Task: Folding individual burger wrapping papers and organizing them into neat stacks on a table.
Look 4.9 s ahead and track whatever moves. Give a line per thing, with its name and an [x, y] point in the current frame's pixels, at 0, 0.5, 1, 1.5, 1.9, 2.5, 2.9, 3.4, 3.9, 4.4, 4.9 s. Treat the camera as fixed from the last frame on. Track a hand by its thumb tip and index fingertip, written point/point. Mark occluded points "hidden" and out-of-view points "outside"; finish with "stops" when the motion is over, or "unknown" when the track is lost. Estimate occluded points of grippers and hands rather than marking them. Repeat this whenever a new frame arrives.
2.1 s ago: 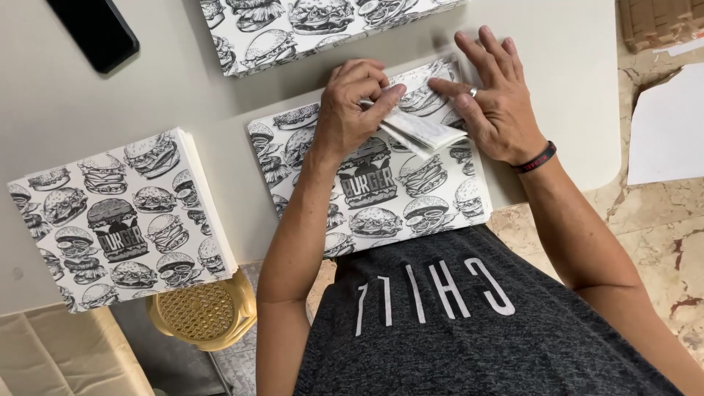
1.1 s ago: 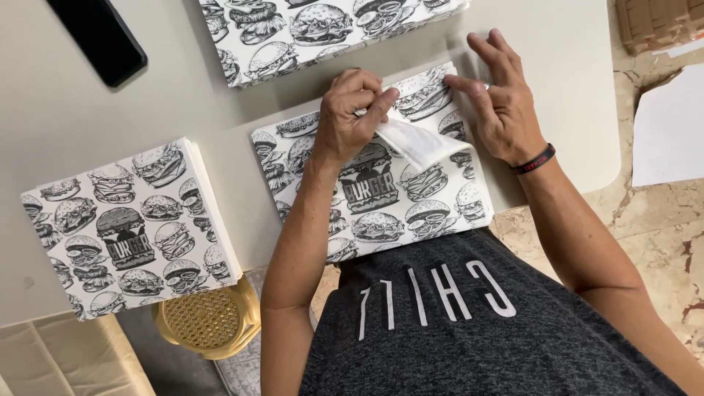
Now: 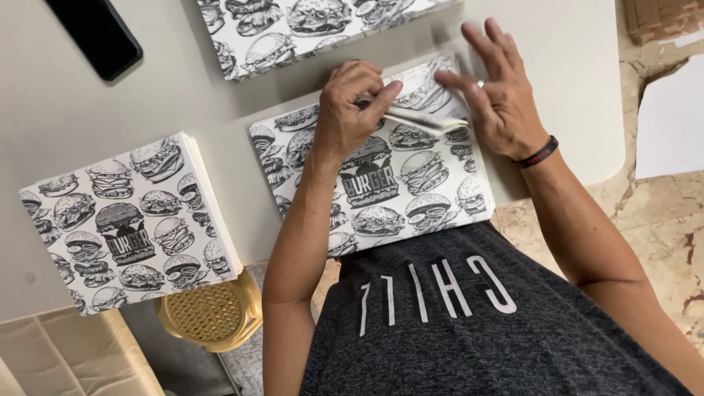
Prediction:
left hand: [395, 90]/[382, 103] [395, 87]/[384, 105] [401, 103]/[390, 90] [405, 109]/[405, 91] [385, 119]/[386, 122] [403, 105]/[407, 91] [402, 111]/[401, 106] [387, 96]/[396, 60] [376, 89]/[382, 118] [397, 102]/[383, 114] [390, 96]/[385, 122]
right hand: [470, 87]/[438, 82] [461, 88]/[435, 80] [450, 92]/[453, 96] [438, 101]/[455, 105] [441, 90]/[452, 101] [434, 105]/[450, 107] [449, 100]/[445, 98] [438, 109]/[447, 117] [464, 87]/[446, 68] [453, 96]/[430, 85] [465, 87]/[444, 73]

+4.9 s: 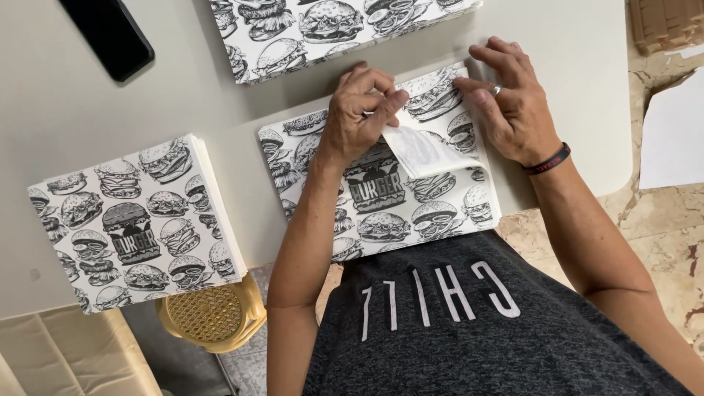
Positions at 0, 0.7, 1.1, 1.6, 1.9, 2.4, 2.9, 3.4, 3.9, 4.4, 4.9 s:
left hand: [402, 103]/[395, 128] [404, 105]/[394, 127] [413, 105]/[391, 124] [410, 106]/[394, 93] [406, 104]/[394, 122] [391, 97]/[397, 119] [389, 97]/[387, 128] [416, 116]/[406, 115] [412, 111]/[397, 121] [408, 108]/[397, 124] [391, 101]/[389, 126]
right hand: [477, 96]/[456, 81] [485, 92]/[460, 86] [470, 98]/[451, 83] [487, 91]/[468, 62] [477, 93]/[456, 82] stops

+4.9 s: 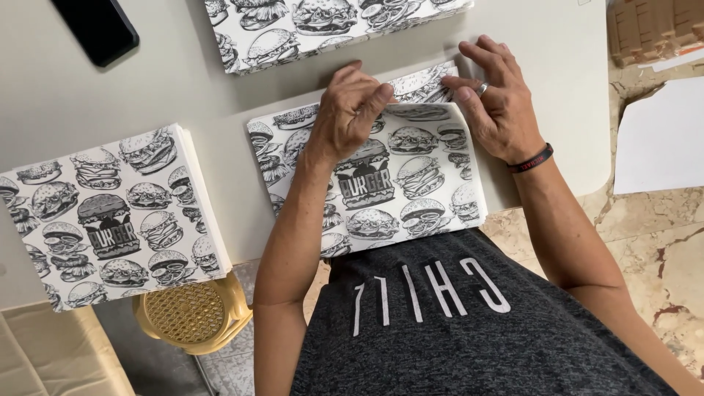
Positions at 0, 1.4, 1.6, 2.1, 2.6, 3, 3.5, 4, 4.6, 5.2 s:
left hand: [384, 96]/[380, 122] [404, 116]/[395, 109] [404, 119]/[399, 108] [399, 113]/[400, 113] [401, 111]/[384, 124] [398, 113]/[386, 125] [399, 103]/[389, 116] [400, 112]/[396, 110] [387, 95]/[385, 122] [403, 110]/[393, 76]
right hand: [460, 91]/[444, 80] [498, 330]/[491, 313] [492, 391]/[477, 356] outside/[658, 363] [459, 90]/[452, 71] [455, 97]/[451, 73] [449, 98]/[441, 81] [485, 89]/[473, 65] [473, 95]/[455, 79] [483, 83]/[460, 67]

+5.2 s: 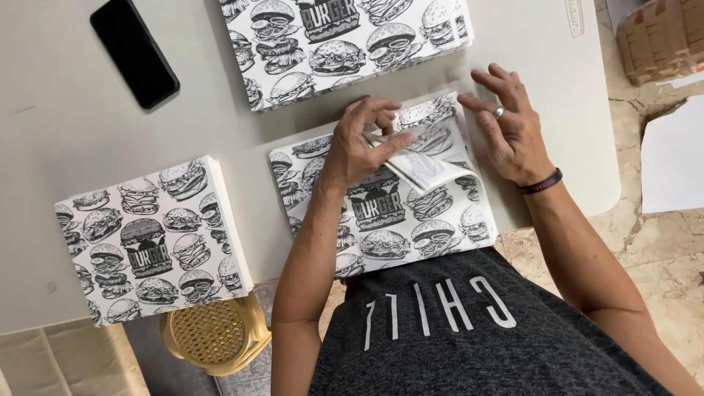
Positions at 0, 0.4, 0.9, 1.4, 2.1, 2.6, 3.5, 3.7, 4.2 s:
left hand: [409, 139]/[398, 109] [410, 134]/[394, 147] [398, 130]/[395, 142] [410, 134]/[393, 142] [404, 136]/[402, 133] [388, 117]/[403, 128] [405, 139]/[403, 124] [404, 131]/[394, 153] [406, 137]/[397, 106]
right hand: [482, 113]/[460, 99] [455, 126]/[439, 109] [474, 120]/[451, 106] [459, 131]/[437, 115] [466, 126]/[456, 126] [478, 151]/[444, 150] [473, 120]/[455, 104] [459, 126]/[447, 114] [478, 120]/[456, 108]

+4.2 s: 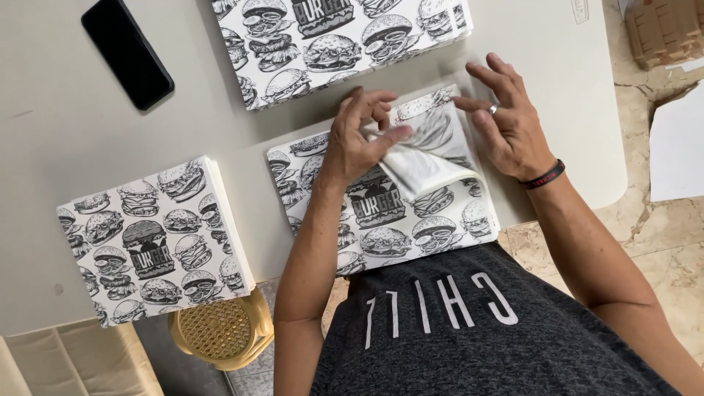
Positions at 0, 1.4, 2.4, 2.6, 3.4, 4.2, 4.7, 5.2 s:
left hand: [403, 133]/[393, 101] [397, 126]/[388, 138] [405, 122]/[389, 142] [405, 126]/[392, 123] [396, 120]/[389, 120] [399, 119]/[389, 140] [399, 120]/[389, 113] [401, 122]/[394, 129]
right hand: [476, 114]/[454, 101] [473, 112]/[449, 104] [460, 119]/[441, 112] [473, 119]/[447, 103] [476, 111]/[451, 103] [473, 111]/[450, 103] [474, 111]/[450, 102] [459, 123]/[440, 117]

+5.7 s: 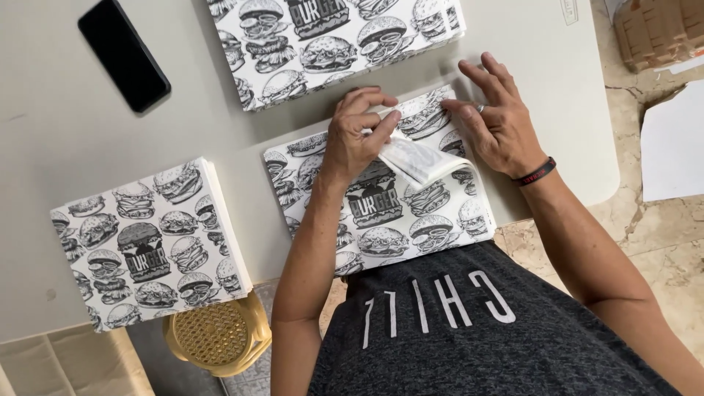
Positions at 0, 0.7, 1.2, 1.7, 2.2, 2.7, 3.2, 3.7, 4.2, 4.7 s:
left hand: [399, 118]/[393, 139] [397, 120]/[385, 116] [398, 121]/[386, 135] [399, 119]/[386, 138] [397, 121]/[386, 122] [400, 121]/[386, 134] stops
right hand: [464, 111]/[444, 105] [473, 106]/[448, 105] [454, 125]/[429, 114] [459, 114]/[441, 107] [475, 106]/[450, 100] [459, 121]/[432, 111] [462, 112]/[440, 105] [469, 109]/[444, 105] [470, 110]/[441, 105] [443, 128]/[449, 129]

